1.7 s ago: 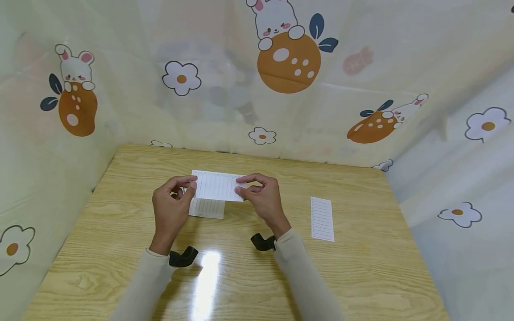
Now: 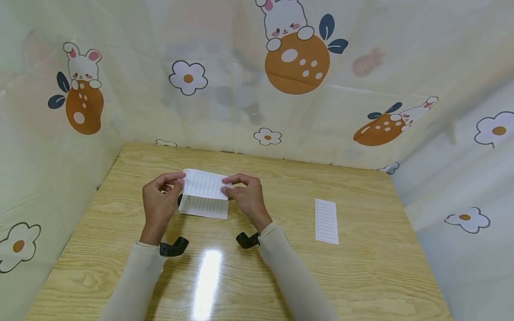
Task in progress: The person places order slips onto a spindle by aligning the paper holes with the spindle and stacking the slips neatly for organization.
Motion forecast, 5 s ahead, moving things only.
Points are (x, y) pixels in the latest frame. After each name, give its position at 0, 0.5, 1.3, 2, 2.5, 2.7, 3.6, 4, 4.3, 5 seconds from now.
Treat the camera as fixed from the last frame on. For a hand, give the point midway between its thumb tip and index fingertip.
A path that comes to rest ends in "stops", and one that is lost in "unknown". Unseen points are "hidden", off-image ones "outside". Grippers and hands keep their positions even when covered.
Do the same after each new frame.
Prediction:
white lined order slip: (206, 185) (205, 188) (207, 196) (207, 200) stops
left hand: (193, 179) (194, 183) (197, 191) (197, 195) (196, 195) (196, 195) (197, 196) (199, 195) (205, 195) (233, 200)
right hand: (232, 185) (231, 188) (231, 195) (231, 199) (231, 202) (231, 202) (234, 203) (237, 202) (240, 200) (265, 196)

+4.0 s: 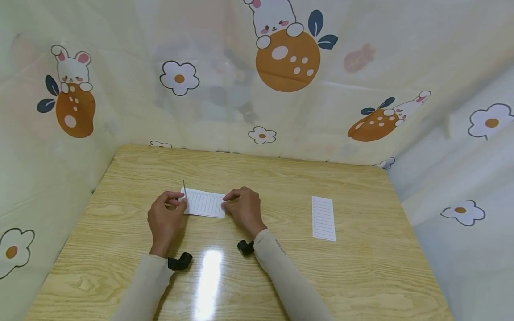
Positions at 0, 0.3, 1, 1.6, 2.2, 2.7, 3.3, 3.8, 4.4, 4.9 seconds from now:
left hand: (195, 196) (200, 195) (229, 200) (245, 205) (256, 207) (263, 209) (279, 209) (295, 207) (307, 201) (316, 200)
right hand: (233, 202) (235, 199) (260, 195) (292, 199) (318, 211) (334, 220) (337, 224) (338, 225) stops

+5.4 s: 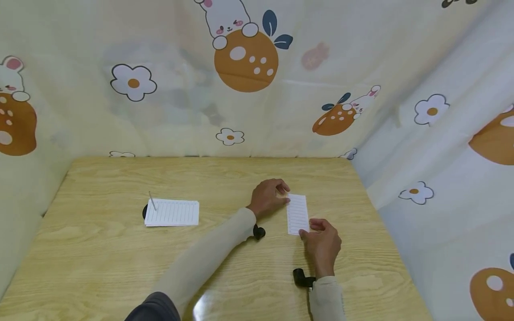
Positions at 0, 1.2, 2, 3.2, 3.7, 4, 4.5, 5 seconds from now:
white lined order slip: (298, 214) (296, 212) (299, 213) (293, 204) (281, 198) (274, 197) (256, 195) (234, 187)
left hand: (296, 195) (297, 196) (297, 198) (286, 191) (273, 188) (264, 186) (249, 185) (228, 180)
right hand: (312, 224) (312, 225) (316, 224) (308, 214) (299, 205) (294, 203) (281, 198) (264, 189)

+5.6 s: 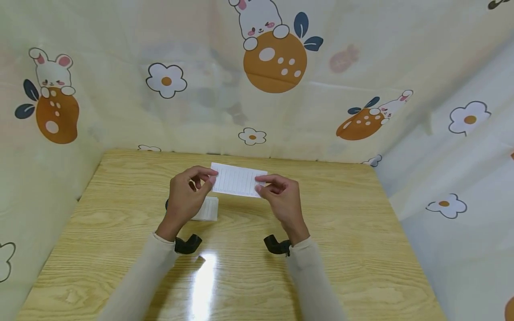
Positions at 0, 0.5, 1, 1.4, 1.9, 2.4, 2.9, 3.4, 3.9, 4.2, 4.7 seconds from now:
white lined order slip: (238, 181) (218, 177) (201, 177) (194, 179) (191, 182) (191, 186) (191, 191) (192, 197) (193, 203) stops
left hand: (227, 176) (206, 174) (190, 173) (184, 176) (181, 178) (182, 181) (183, 186) (183, 192) (185, 198) stops
right hand: (264, 183) (246, 180) (231, 179) (223, 180) (220, 184) (219, 187) (218, 192) (218, 198) (218, 203) (217, 204) (219, 206)

